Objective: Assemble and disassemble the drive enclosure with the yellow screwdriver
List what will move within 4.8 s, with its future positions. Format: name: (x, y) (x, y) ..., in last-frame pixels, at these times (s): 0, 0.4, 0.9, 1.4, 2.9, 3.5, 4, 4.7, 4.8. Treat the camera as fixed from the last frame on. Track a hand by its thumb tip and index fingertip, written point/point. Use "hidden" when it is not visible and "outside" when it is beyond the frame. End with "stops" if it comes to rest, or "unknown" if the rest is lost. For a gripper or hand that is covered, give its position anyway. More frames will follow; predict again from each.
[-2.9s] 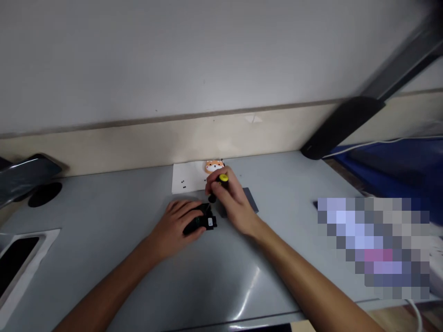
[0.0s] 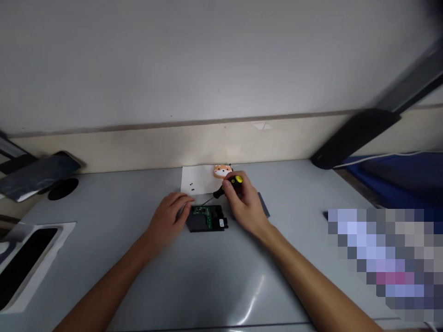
black and yellow screwdriver: (223, 190) (220, 191) (219, 192) (217, 194) (208, 192) (206, 191) (208, 189) (214, 188) (212, 187)
left hand: (189, 204)/(196, 201) (192, 206)/(197, 207) stops
right hand: (224, 182)/(224, 182) (221, 184)/(222, 183) (220, 184)/(221, 184) (216, 190)/(217, 186) (206, 194)/(203, 191) (197, 182)/(200, 185) (206, 176)/(210, 177) (218, 169)/(216, 178) (222, 167)/(211, 176)

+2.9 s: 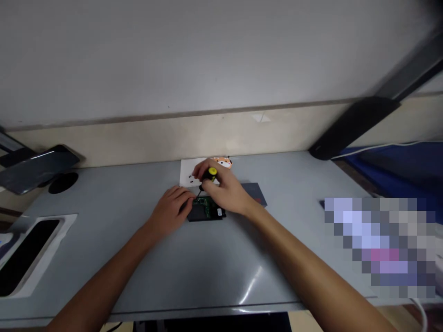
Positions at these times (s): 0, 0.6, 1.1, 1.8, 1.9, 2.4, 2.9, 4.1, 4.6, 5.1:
right hand: (204, 183)/(201, 180) (194, 171)/(197, 175) (203, 165)/(207, 167) (215, 159)/(213, 168) (219, 156)/(209, 166) (215, 158)/(201, 166) (217, 159)/(203, 172) (202, 165)/(209, 172) (213, 157)/(204, 162) (204, 162)/(198, 163)

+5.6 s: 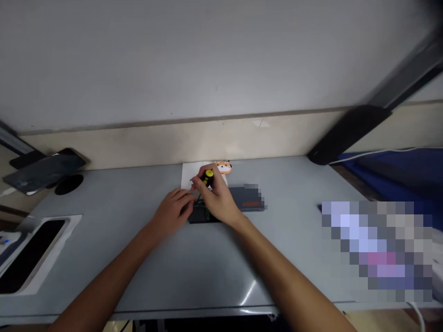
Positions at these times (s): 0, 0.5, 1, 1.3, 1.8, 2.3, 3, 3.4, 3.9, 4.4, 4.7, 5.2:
black and yellow screwdriver: (205, 184) (254, 203) (252, 207) (245, 214) (230, 213) (238, 177) (216, 179) (217, 179) (229, 175) (226, 187) stops
gray vented enclosure cover: (246, 199) (243, 201) (231, 204) (223, 210) (212, 209) (212, 208) (211, 204) (208, 199) stops
left hand: (193, 202)/(199, 202) (195, 225)/(199, 195) (197, 223)/(202, 196) (197, 223)/(203, 198) (197, 224)/(200, 192) (202, 224)/(201, 201) (194, 200)/(198, 203) (193, 193)/(195, 204) (194, 205)/(197, 195) (191, 206)/(194, 192) (190, 204)/(194, 196) (190, 204)/(195, 202)
right hand: (197, 177)/(200, 177) (241, 212)/(236, 185) (241, 212)/(231, 200) (233, 224)/(226, 208) (220, 225)/(213, 209) (260, 154)/(238, 170) (224, 173)/(217, 177) (224, 172)/(217, 177) (242, 167)/(233, 172) (237, 171)/(231, 181) stops

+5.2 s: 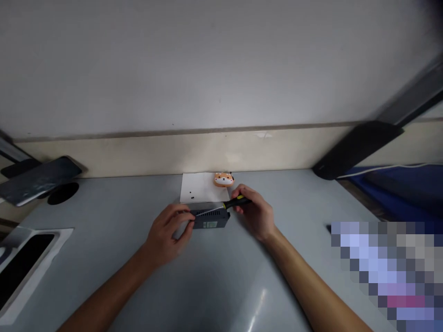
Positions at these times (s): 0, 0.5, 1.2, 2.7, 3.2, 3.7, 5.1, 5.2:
black and yellow screwdriver: (229, 204) (216, 193) (229, 190) (250, 198) (250, 198) (247, 199) (222, 197) (221, 197)
left hand: (189, 222)/(194, 221) (189, 223)/(195, 225) (184, 221)/(190, 222) (212, 219)/(220, 218) (212, 219)/(220, 217) (211, 219)/(219, 216) (182, 198)/(190, 197) (184, 198)/(191, 196)
right hand: (241, 189)/(235, 197) (224, 190)/(217, 191) (246, 178)/(234, 186) (263, 175)/(255, 190) (262, 176)/(254, 190) (260, 175)/(252, 191) (235, 185)/(223, 193) (233, 186)/(223, 193)

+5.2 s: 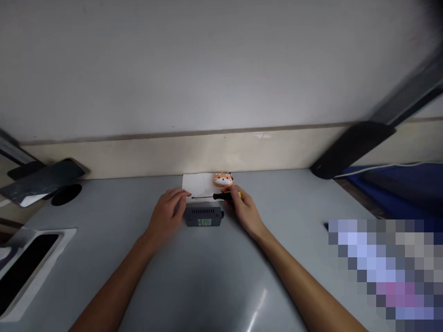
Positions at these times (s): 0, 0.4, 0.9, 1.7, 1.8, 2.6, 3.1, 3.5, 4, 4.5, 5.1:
black and yellow screwdriver: (220, 196) (220, 196) (226, 191) (234, 189) (234, 189) (238, 186) (242, 193) (233, 199) (231, 199) (231, 198) (234, 198)
enclosure base with green circuit board: (204, 221) (204, 221) (204, 221) (212, 227) (212, 227) (214, 228) hidden hidden hidden hidden hidden
gray vented enclosure cover: (204, 214) (204, 214) (204, 214) (212, 225) (212, 224) (214, 228) (214, 219) stops
left hand: (185, 198)/(192, 196) (186, 203)/(194, 198) (184, 198)/(191, 197) (200, 217)/(205, 212) (201, 217)/(206, 213) (201, 245)/(210, 218) (200, 212)/(200, 219) (194, 207)/(199, 217) (192, 214)/(200, 206) (198, 222)/(202, 210) (197, 221)/(201, 215)
right hand: (232, 185)/(222, 193) (231, 185)/(222, 193) (242, 179)/(229, 188) (251, 178)/(238, 185) (250, 178)/(238, 185) (257, 176)/(244, 183) (259, 176)/(249, 186) (247, 179)/(237, 192) (245, 180)/(234, 192) (245, 180)/(235, 191) (247, 180)/(238, 191)

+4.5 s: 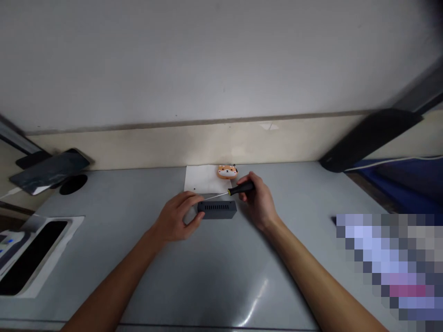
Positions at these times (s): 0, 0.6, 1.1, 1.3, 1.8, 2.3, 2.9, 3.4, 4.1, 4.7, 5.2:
black and yellow screwdriver: (235, 190) (239, 190) (222, 187) (220, 188) (242, 180) (249, 189) stops
gray vented enclosure cover: (217, 209) (217, 209) (216, 208) (215, 210) (201, 209) (207, 209) stops
left hand: (201, 213)/(206, 202) (200, 212)/(204, 206) (194, 208)/(203, 206) (199, 211)/(207, 204) (188, 213)/(196, 207) (201, 210)/(209, 206) (203, 210)/(212, 206) (204, 211)/(214, 202) stops
right hand: (250, 172)/(239, 183) (253, 171)/(243, 183) (235, 176)/(225, 184) (233, 178)/(224, 184) (261, 166)/(248, 175) (264, 169)/(255, 181) stops

